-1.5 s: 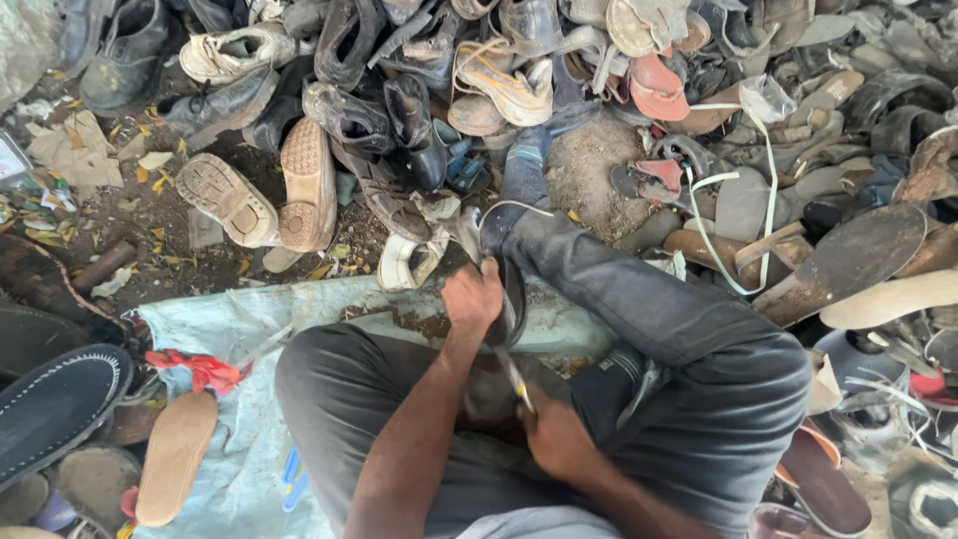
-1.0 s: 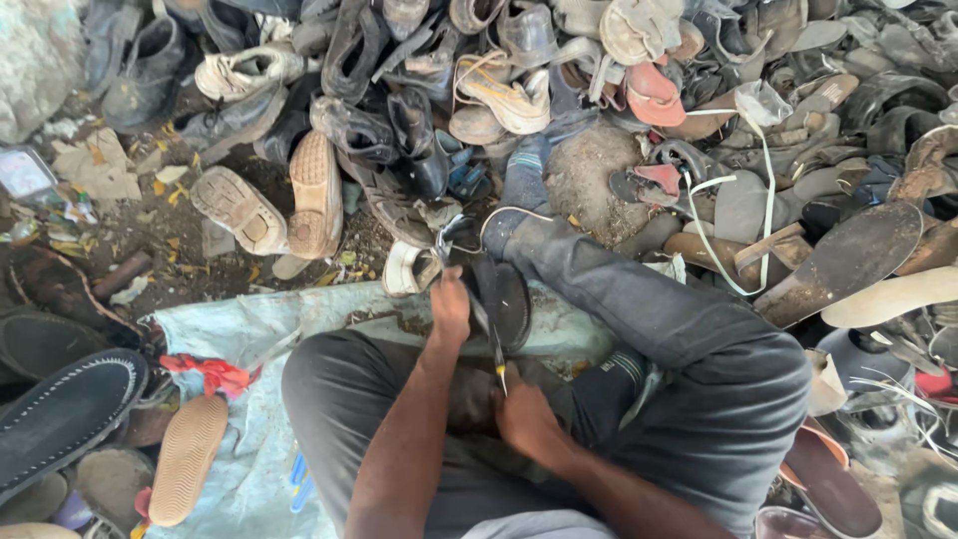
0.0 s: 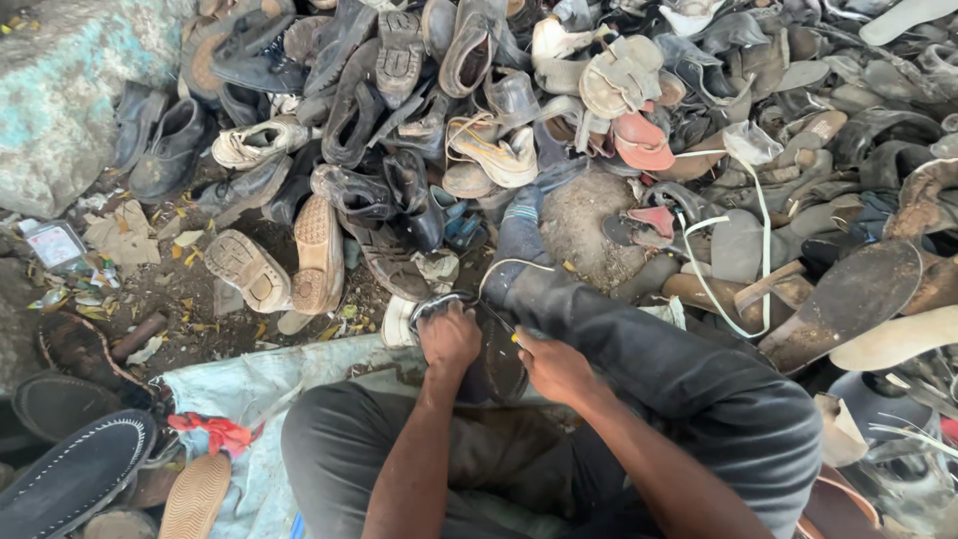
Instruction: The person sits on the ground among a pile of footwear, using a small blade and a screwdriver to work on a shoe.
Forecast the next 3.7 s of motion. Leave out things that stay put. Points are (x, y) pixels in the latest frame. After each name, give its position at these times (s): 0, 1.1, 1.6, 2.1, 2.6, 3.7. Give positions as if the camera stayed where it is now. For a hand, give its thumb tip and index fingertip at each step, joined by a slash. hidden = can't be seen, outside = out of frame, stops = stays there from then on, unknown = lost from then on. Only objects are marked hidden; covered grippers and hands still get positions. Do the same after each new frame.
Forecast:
knife with yellow-banded handle: (513, 337) (512, 385) (512, 404) (550, 407) (544, 394) (556, 352)
dark sneaker upper with white lining: (464, 352) (460, 360) (445, 377) (446, 428) (420, 370) hidden
black shoe sole: (504, 359) (507, 350) (504, 354) (502, 349) (502, 349) (473, 375)
left hand: (472, 315)/(460, 311) (462, 320)/(456, 324) (466, 338)/(454, 344) (473, 398)/(461, 396) (375, 354)/(379, 353) (439, 396)/(447, 382)
right hand: (522, 356)/(519, 328) (522, 403)/(514, 384) (527, 418)/(516, 405) (562, 425)/(546, 403) (549, 411)/(544, 383) (560, 382)/(565, 354)

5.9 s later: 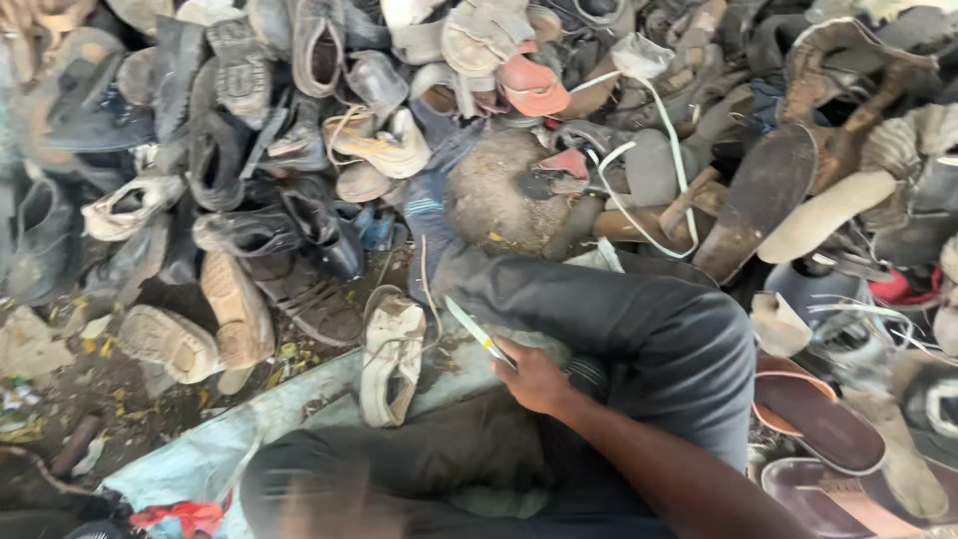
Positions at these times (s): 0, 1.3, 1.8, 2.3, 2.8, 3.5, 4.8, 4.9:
knife with yellow-banded handle: (484, 338) (476, 355) (438, 345) (437, 358) (431, 370) (429, 390) (473, 354) (477, 343)
dirty white laced shoe: (391, 358) (402, 352) (401, 351) (394, 354) (389, 360) (381, 356) (398, 324) (393, 320)
left hand: (400, 532)/(362, 484) (411, 323)/(412, 331) (403, 322)/(405, 339) (386, 346)/(389, 341) (380, 352)/(385, 346) (363, 353)/(382, 338) (417, 329)/(406, 333) (401, 333)/(400, 340)
right hand: (494, 366)/(494, 339) (487, 373)/(482, 355) (445, 360)/(446, 360) (450, 380)/(439, 364) (441, 394)/(436, 390) (436, 422)/(435, 387) (491, 383)/(482, 354) (496, 379)/(492, 347)

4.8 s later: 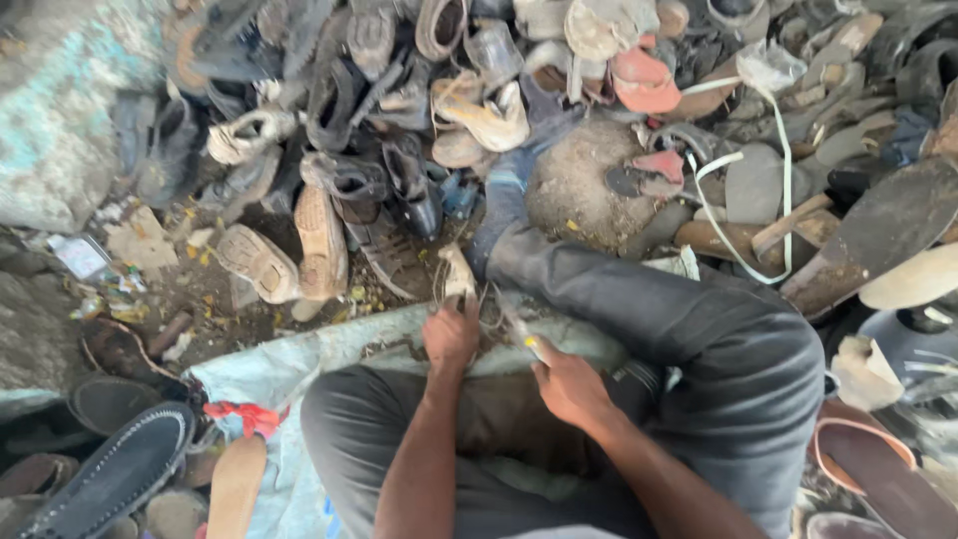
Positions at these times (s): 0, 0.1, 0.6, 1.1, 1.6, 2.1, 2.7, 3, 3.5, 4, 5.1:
knife with yellow-banded handle: (525, 335) (532, 326) (500, 340) (487, 321) (483, 337) (487, 381) (517, 357) (505, 354) (506, 357) (523, 388) (536, 371)
dirty white laced shoe: (457, 292) (452, 287) (451, 291) (452, 292) (444, 297) (441, 299) (460, 289) (452, 297) (461, 297) (470, 308) (484, 311)
left hand: (475, 300)/(462, 302) (459, 300)/(456, 307) (457, 299)/(456, 311) (460, 303)/(459, 314) (448, 304)/(450, 316) (440, 299)/(439, 311) (486, 311)/(478, 319) (474, 324)/(472, 321) (479, 320)/(474, 330) (478, 315)/(490, 330) (485, 316)/(502, 327)
right hand: (537, 366)/(534, 337) (544, 363)/(545, 332) (507, 368)/(511, 337) (498, 343)/(496, 318) (492, 370)/(492, 344) (497, 413)/(498, 380) (525, 391)/(531, 355) (515, 389)/(519, 355) (526, 396)/(522, 362) (536, 430)/(538, 385) (547, 416)/(555, 365)

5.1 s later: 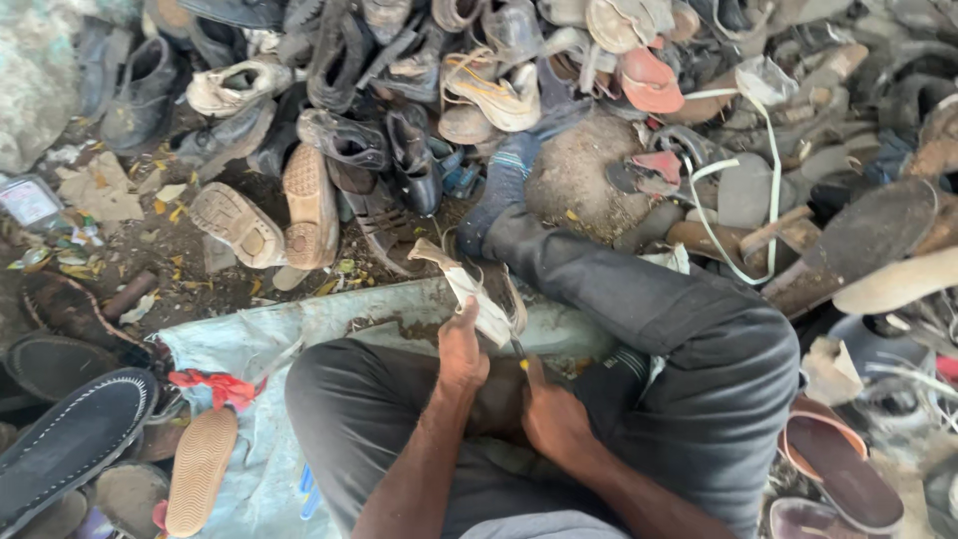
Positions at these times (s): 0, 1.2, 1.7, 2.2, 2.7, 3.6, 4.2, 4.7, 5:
knife with yellow-banded handle: (521, 358) (514, 342) (502, 361) (525, 343) (481, 283) (501, 300) (515, 313) (506, 316) (495, 315)
dirty white laced shoe: (473, 295) (464, 292) (443, 298) (443, 298) (438, 296) (442, 306) (454, 313) (452, 331) (446, 354)
brown sole with pale rim: (503, 299) (508, 291) (489, 295) (485, 292) (473, 289) (468, 274) (487, 279) stops
left hand: (474, 300)/(489, 312) (445, 302)/(458, 286) (436, 311)/(417, 307) (440, 282)/(416, 287) (455, 304)/(436, 318) (461, 315)/(445, 323) (465, 322)/(453, 330) (475, 347)/(452, 343) (474, 367)/(446, 358)
right hand: (529, 402)/(539, 353) (512, 378)/(531, 355) (519, 409)/(520, 365) (525, 369)/(534, 338) (488, 299)/(481, 276) (485, 300)/(474, 289) (535, 327)/(515, 311) (542, 333)/(511, 310) (519, 330)/(500, 308)

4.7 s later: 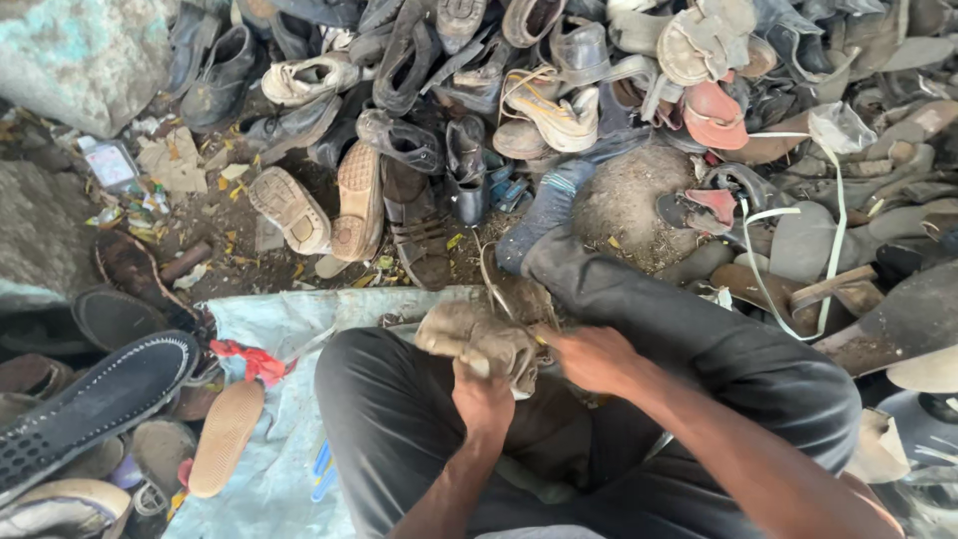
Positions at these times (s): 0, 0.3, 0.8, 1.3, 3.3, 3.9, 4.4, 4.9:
knife with yellow-banded handle: (533, 332) (522, 331) (534, 358) hidden (583, 363) stops
dirty white laced shoe: (477, 340) (468, 361) (464, 387) (459, 400) (179, 295) hidden hidden hidden
brown strapped shoe: (416, 225) (416, 225) (416, 225) (416, 225) (416, 225) (412, 220) (482, 298) (482, 310)
left hand: (497, 359)/(475, 352) (494, 379)/(468, 366) (498, 408)/(485, 389) (497, 414)/(488, 396) (196, 365)/(214, 347) (424, 239)/(407, 248) (513, 338)/(490, 327) (494, 345)/(474, 308)
right hand: (567, 356)/(539, 327) (544, 349)/(527, 324) (551, 373)/(535, 346) (559, 388)/(533, 354) (589, 390)/(590, 366) (593, 385)/(593, 359) stops

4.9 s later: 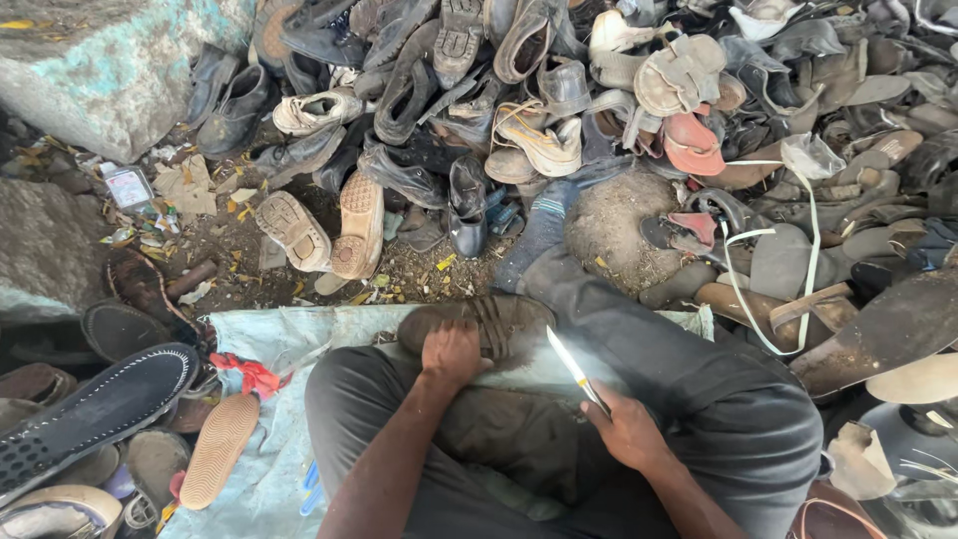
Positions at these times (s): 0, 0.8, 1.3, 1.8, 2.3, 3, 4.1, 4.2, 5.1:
knife with yellow-banded handle: (578, 376) (584, 386) (577, 372) (558, 343) (555, 357) (548, 338) (538, 347) (539, 351) (531, 358)
brown strapped shoe: (476, 329) (471, 327) (469, 326) (459, 334) (451, 337) stops
left hand: (488, 365)/(468, 328) (508, 349)/(473, 324) (534, 317)/(516, 272) (521, 324)/(516, 287) (518, 316)/(513, 303) (507, 311)/(497, 315) (507, 313)/(497, 312) (507, 313)/(498, 312) (502, 306)/(500, 303)
right hand: (586, 405)/(589, 379) (588, 425)/(599, 389) (582, 396)/(578, 388) (558, 362)/(555, 357) (560, 376)/(563, 358) (557, 356)/(553, 342) (548, 366)/(544, 351) (545, 370)/(540, 356) (533, 376)/(528, 360)

